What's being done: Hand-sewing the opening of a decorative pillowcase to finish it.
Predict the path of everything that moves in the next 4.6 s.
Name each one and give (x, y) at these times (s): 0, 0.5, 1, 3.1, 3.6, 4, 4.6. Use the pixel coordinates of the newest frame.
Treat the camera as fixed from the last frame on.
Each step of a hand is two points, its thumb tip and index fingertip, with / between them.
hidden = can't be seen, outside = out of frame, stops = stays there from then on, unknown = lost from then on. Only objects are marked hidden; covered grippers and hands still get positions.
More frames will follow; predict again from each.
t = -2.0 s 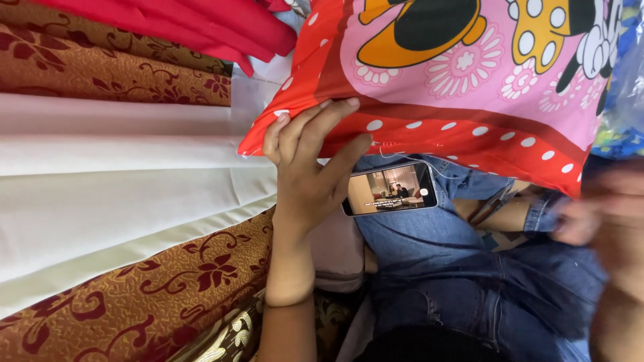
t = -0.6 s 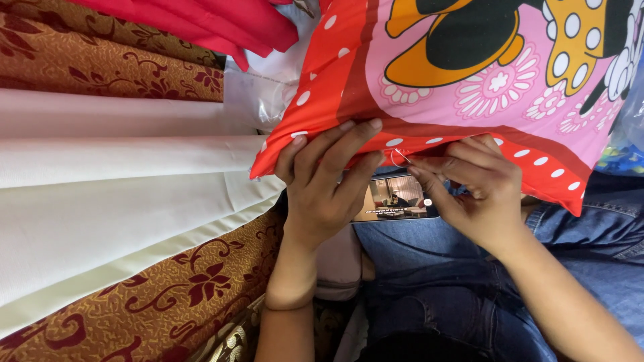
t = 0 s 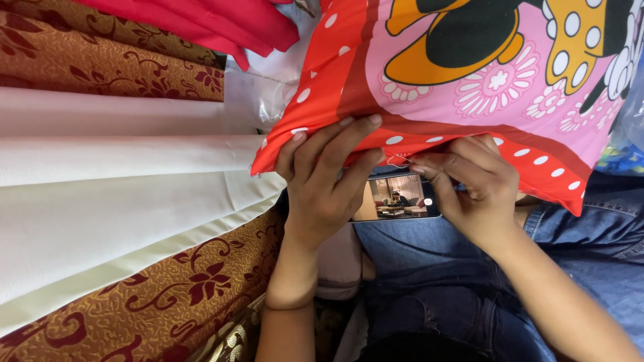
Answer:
red and pink Minnie Mouse pillow: (473, 78) (473, 78) (474, 78) (490, 77) (475, 75) stops
needle with white thread: (404, 161) (403, 164) (398, 166) (502, 193) (403, 159) stops
right hand: (419, 161)/(413, 164) (421, 161)/(411, 164) (414, 158)/(422, 165) (601, 224)/(594, 217) (422, 160)/(416, 157) (424, 157)/(413, 153) (414, 156)/(408, 157)

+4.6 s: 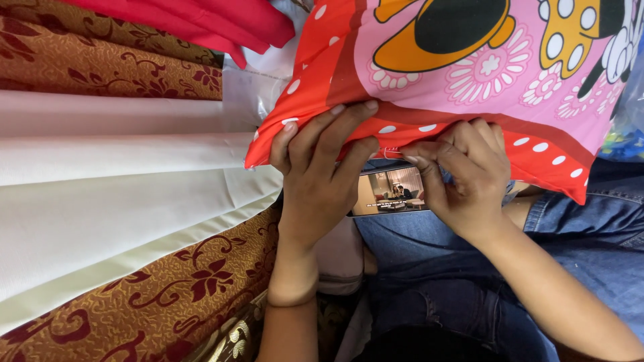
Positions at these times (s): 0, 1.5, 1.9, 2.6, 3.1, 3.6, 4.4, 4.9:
red and pink Minnie Mouse pillow: (465, 66) (466, 68) (472, 71) (483, 71) (492, 79) (471, 75) (477, 80) (449, 68)
needle with white thread: (396, 152) (370, 158) (410, 166) (505, 185) (320, 255) (341, 223) (370, 181) (405, 195)
left hand: (370, 139)/(370, 148) (358, 145)/(367, 150) (360, 154)/(363, 153) (396, 178)/(420, 178) outside (325, 238)/(273, 204) (347, 185)/(354, 187) (400, 239)/(387, 248)
right hand: (412, 149)/(407, 150) (389, 151)/(381, 151) (383, 152)/(380, 151) outside (620, 183)/(623, 173) (545, 197)/(578, 178) (580, 203)/(573, 192) (577, 201)/(568, 190)

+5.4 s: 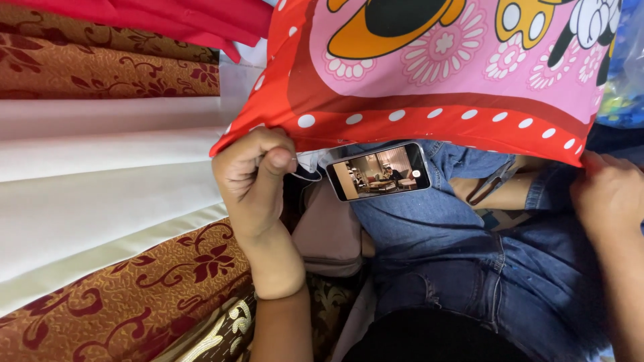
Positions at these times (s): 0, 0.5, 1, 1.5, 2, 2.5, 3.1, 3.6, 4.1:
red and pink Minnie Mouse pillow: (435, 46) (443, 48) (452, 43) (431, 59) stops
needle with white thread: (304, 167) (283, 160) (312, 183) (367, 243) (332, 273) (348, 255) (412, 278) (464, 243) (487, 131)
left hand: (284, 146)/(292, 170) (247, 143)/(260, 161) (289, 195)/(293, 211) (356, 334)/(362, 325) (278, 297)/(287, 296) (328, 327)/(336, 328) (395, 295)/(403, 306) (440, 277)/(457, 245) (356, 175)/(355, 175)
right hand: (588, 176)/(580, 164) (589, 177)/(585, 170) (581, 179)/(586, 173) (369, 294)/(353, 250) (521, 251)/(507, 251) (547, 263)/(525, 243) (555, 192)/(542, 216) unknown

